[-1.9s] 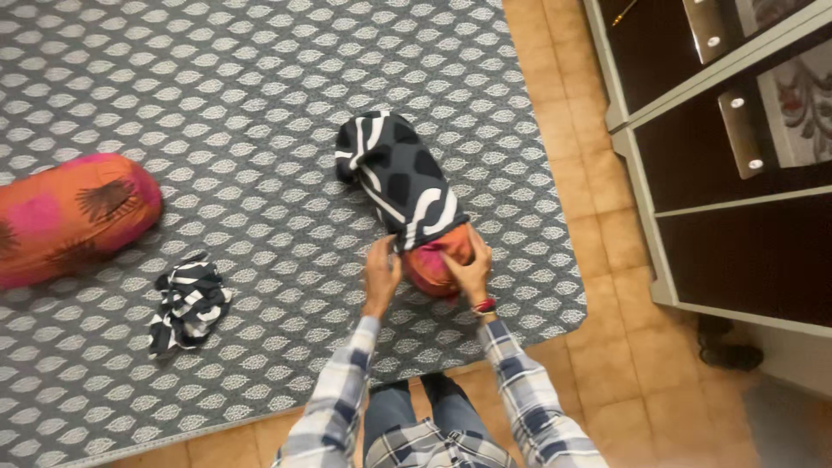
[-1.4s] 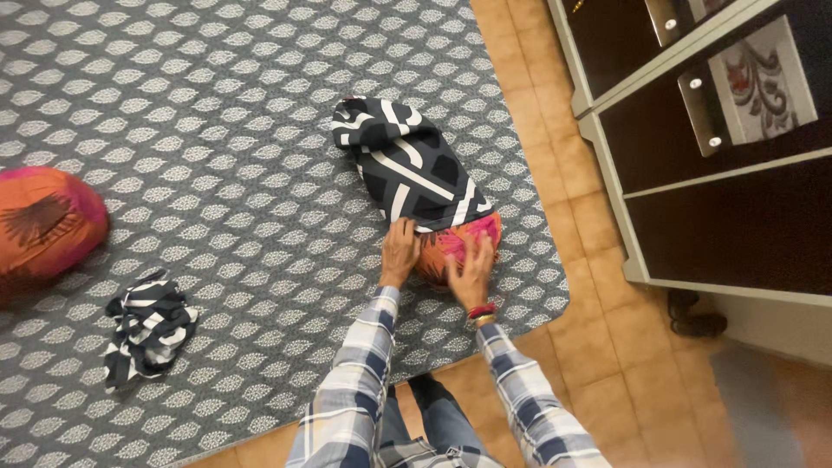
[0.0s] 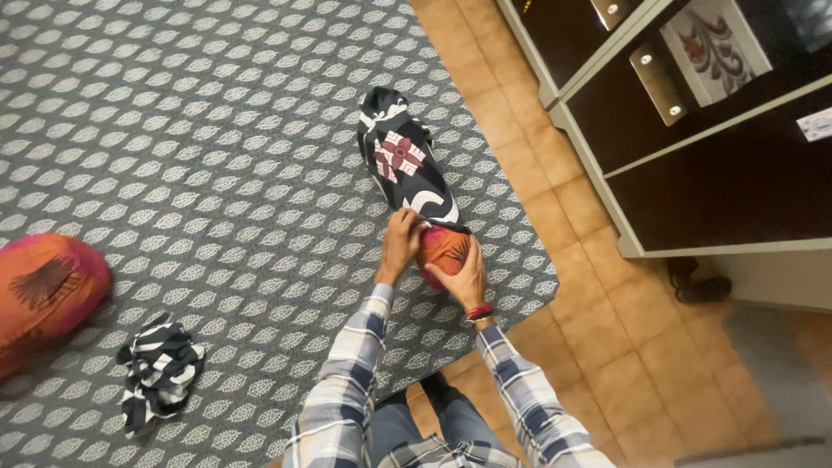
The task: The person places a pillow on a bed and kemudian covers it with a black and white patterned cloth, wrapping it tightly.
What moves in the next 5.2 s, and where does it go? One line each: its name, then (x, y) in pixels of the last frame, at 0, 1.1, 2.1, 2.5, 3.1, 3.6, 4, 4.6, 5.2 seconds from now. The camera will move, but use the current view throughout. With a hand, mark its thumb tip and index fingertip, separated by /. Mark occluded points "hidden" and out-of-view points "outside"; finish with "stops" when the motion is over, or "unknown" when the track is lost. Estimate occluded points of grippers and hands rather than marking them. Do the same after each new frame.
black and white patterned pillow cover: (406, 161) (442, 174) (435, 187) (457, 189) (462, 200) (477, 205) (470, 212) (465, 223) (446, 233)
orange and pink bolster pillow: (443, 251) (452, 265) (475, 271) (470, 280) (472, 292) (473, 302) (468, 304) (516, 302) (463, 282)
left hand: (426, 224)/(422, 217) (426, 240)/(419, 230) (460, 270)/(456, 259) (449, 259)/(451, 250) (480, 287)/(479, 286) (461, 285)/(459, 266) (449, 294)/(451, 292) (472, 306)/(476, 297) (424, 271)/(421, 251)
right hand: (431, 266)/(474, 235) (480, 246)/(491, 244) (463, 278)/(477, 259) (465, 291)/(484, 273) (488, 282)/(503, 270) (498, 287)/(499, 286) (455, 310)/(482, 295) (472, 307)/(491, 292) (457, 287)/(494, 265)

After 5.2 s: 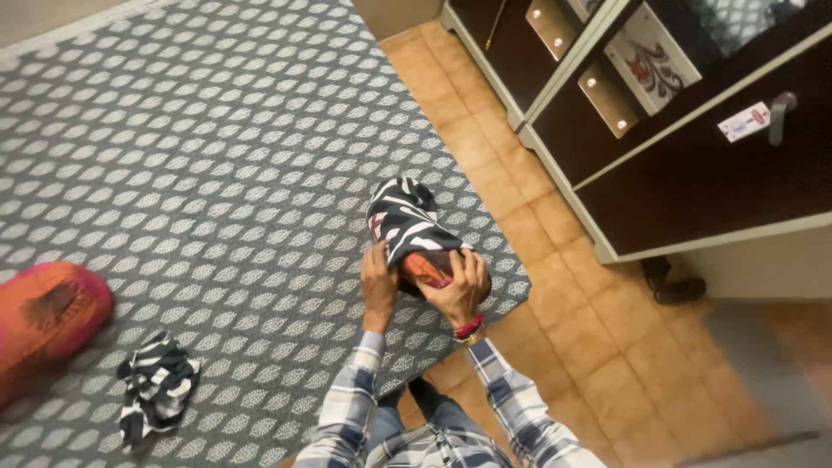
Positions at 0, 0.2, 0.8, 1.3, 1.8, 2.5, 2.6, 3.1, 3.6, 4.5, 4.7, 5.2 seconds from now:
black and white patterned pillow cover: (408, 224) (405, 213) (356, 275) (309, 282) (285, 277) (222, 362) (238, 341) (281, 221) (320, 221) (295, 253) (296, 258) (288, 263)
orange and pink bolster pillow: (428, 268) (423, 249) (379, 243) (362, 279) (318, 294) hidden hidden hidden hidden (334, 317) hidden hidden
left hand: (392, 262)/(387, 242) (384, 243)/(385, 237) (348, 202)/(343, 204) (348, 305)/(339, 309) (316, 338)/(322, 329) (321, 279)/(318, 285) (323, 273)/(321, 279) (356, 295)/(351, 291) (342, 255)/(345, 254) (296, 326)/(293, 308) (332, 331)/(331, 322) (263, 275)/(262, 285)
right hand: (422, 272)/(453, 249) (410, 256)/(444, 229) (357, 221)/(387, 185) (341, 257)/(338, 223) (308, 333)/(284, 292) (332, 331)/(332, 307) (333, 332)/(331, 306) (335, 295)/(350, 281) (348, 277)/(360, 271) (340, 289)/(341, 291) (339, 284)/(338, 285) (352, 262)/(347, 261)

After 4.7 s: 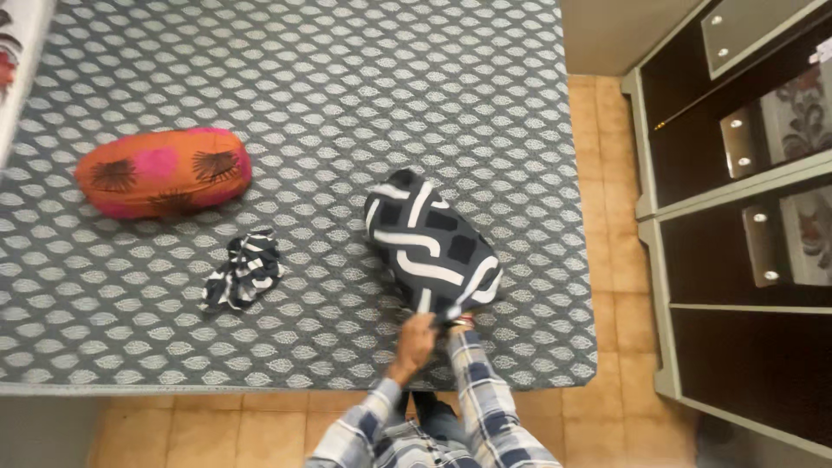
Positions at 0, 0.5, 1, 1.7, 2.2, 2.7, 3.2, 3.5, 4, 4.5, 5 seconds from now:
black and white patterned pillow cover: (429, 244) (433, 249) (441, 238) (437, 259) (430, 247) (427, 209) (411, 209) (404, 229) (408, 246) (413, 241) (403, 266)
orange and pink bolster pillow: hidden hidden hidden hidden hidden (435, 247) (419, 244) (433, 266) hidden hidden hidden
left hand: (431, 325)/(432, 316) (428, 256)/(417, 262) (419, 259)/(417, 267) (449, 333)/(455, 332) (477, 282)/(470, 275) (400, 226)/(384, 213) (412, 230)/(413, 217) (419, 272)/(416, 266) (412, 306)/(399, 280) (448, 264)/(434, 284) (446, 321)/(448, 320)
right hand: (453, 286)/(448, 286) (476, 274)/(469, 270) (468, 278)/(475, 268) (434, 323)/(433, 310) (445, 301)/(437, 284) (426, 260)/(470, 227) (410, 251)/(453, 214) (423, 273)/(445, 235) (412, 307)/(415, 287) (422, 287)/(435, 265) (436, 331)/(446, 313)

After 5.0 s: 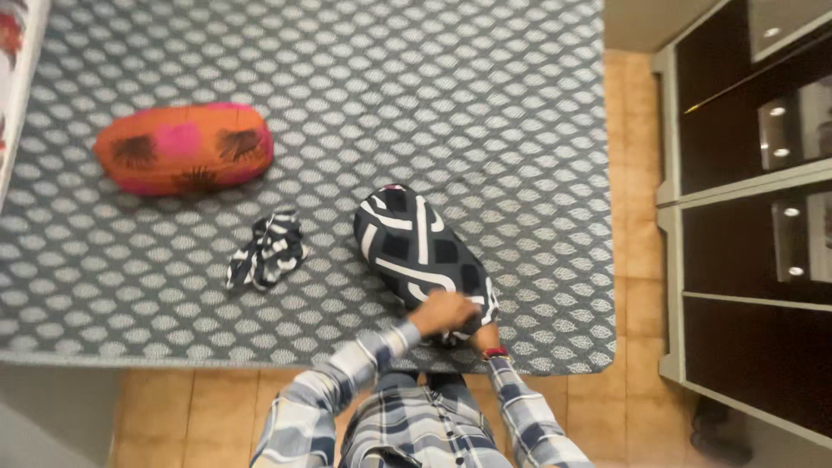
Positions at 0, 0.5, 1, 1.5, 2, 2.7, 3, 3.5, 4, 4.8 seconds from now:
black and white patterned pillow cover: (422, 256) (394, 274) (403, 270) (426, 273) (451, 267) (471, 310) (460, 341) (444, 318) (451, 326) (427, 282)
orange and pink bolster pillow: hidden hidden hidden hidden (423, 232) (466, 302) (455, 346) (451, 297) (446, 294) hidden
left hand: (465, 315)/(466, 314) (351, 227)/(328, 218) (392, 303)/(405, 314) (391, 296)/(397, 299) (400, 248)/(400, 238) (406, 266)/(404, 247) (429, 282)/(429, 263) (450, 219)/(451, 201) (473, 298)/(443, 248) (442, 214)/(443, 212)
right hand: (452, 324)/(463, 305) (393, 218)/(398, 204) (455, 264)/(467, 261) (487, 260)/(493, 271) (500, 233)/(503, 255) (492, 244)/(494, 249) (485, 335)/(485, 332) (435, 235)/(432, 227) (442, 239)/(442, 237) (458, 207)/(447, 201)

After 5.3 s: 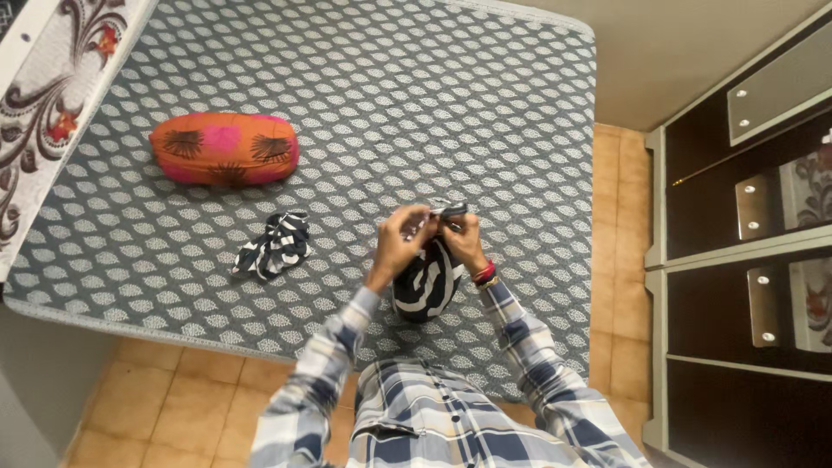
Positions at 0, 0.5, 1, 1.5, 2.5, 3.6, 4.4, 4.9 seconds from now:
black and white patterned pillow cover: (426, 276) (433, 276) (422, 267) (425, 283) (416, 264) (425, 293) (444, 303) (437, 305)
left hand: (433, 224)/(429, 212) (437, 254)/(428, 247) (432, 215)/(435, 209) (428, 218)/(435, 217) (372, 214)/(374, 224) (427, 236)/(438, 228) (418, 254)/(424, 258) (435, 236)/(439, 236)
right hand: (437, 222)/(432, 218) (437, 216)/(432, 214) (441, 219)/(440, 207) (422, 244)/(423, 234) (442, 269)/(438, 269) (433, 258)/(428, 254) (479, 262)/(471, 265) (453, 288)/(451, 272)

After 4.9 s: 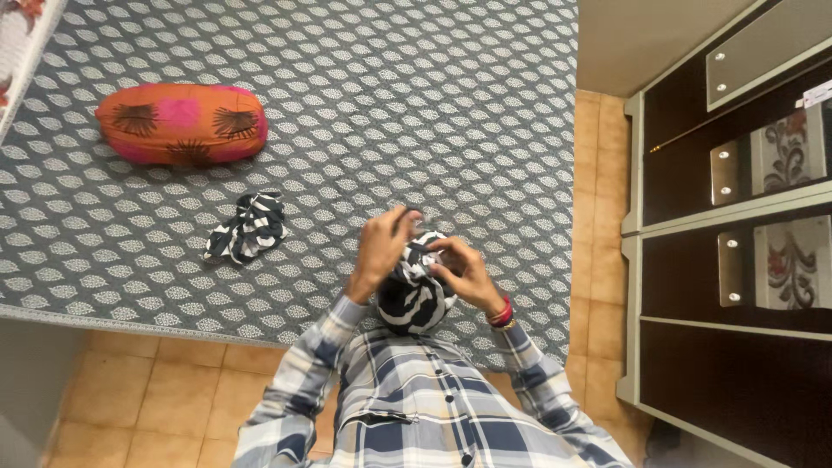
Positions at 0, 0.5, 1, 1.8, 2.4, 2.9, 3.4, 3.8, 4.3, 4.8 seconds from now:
black and white patterned pillow cover: (416, 286) (431, 277) (412, 286) (412, 295) (416, 289) (410, 295) (413, 286) (410, 268) (412, 272) (415, 277)
left hand: (414, 214)/(418, 214) (422, 287)/(420, 264) (395, 301)/(390, 289) (420, 263)/(414, 250) (416, 268)/(411, 265) (417, 254)/(416, 244) (409, 251)/(413, 239) (386, 247)/(377, 252) (376, 228)/(385, 240) (390, 235)/(390, 245)
right hand: (433, 268)/(431, 252) (459, 253)/(455, 242) (458, 284)/(463, 284) (425, 262)/(423, 250) (423, 250)/(425, 243) (417, 278)/(413, 262) (433, 256)/(424, 252) (475, 249)/(464, 263) (448, 270)/(440, 287) (457, 262)/(450, 270)

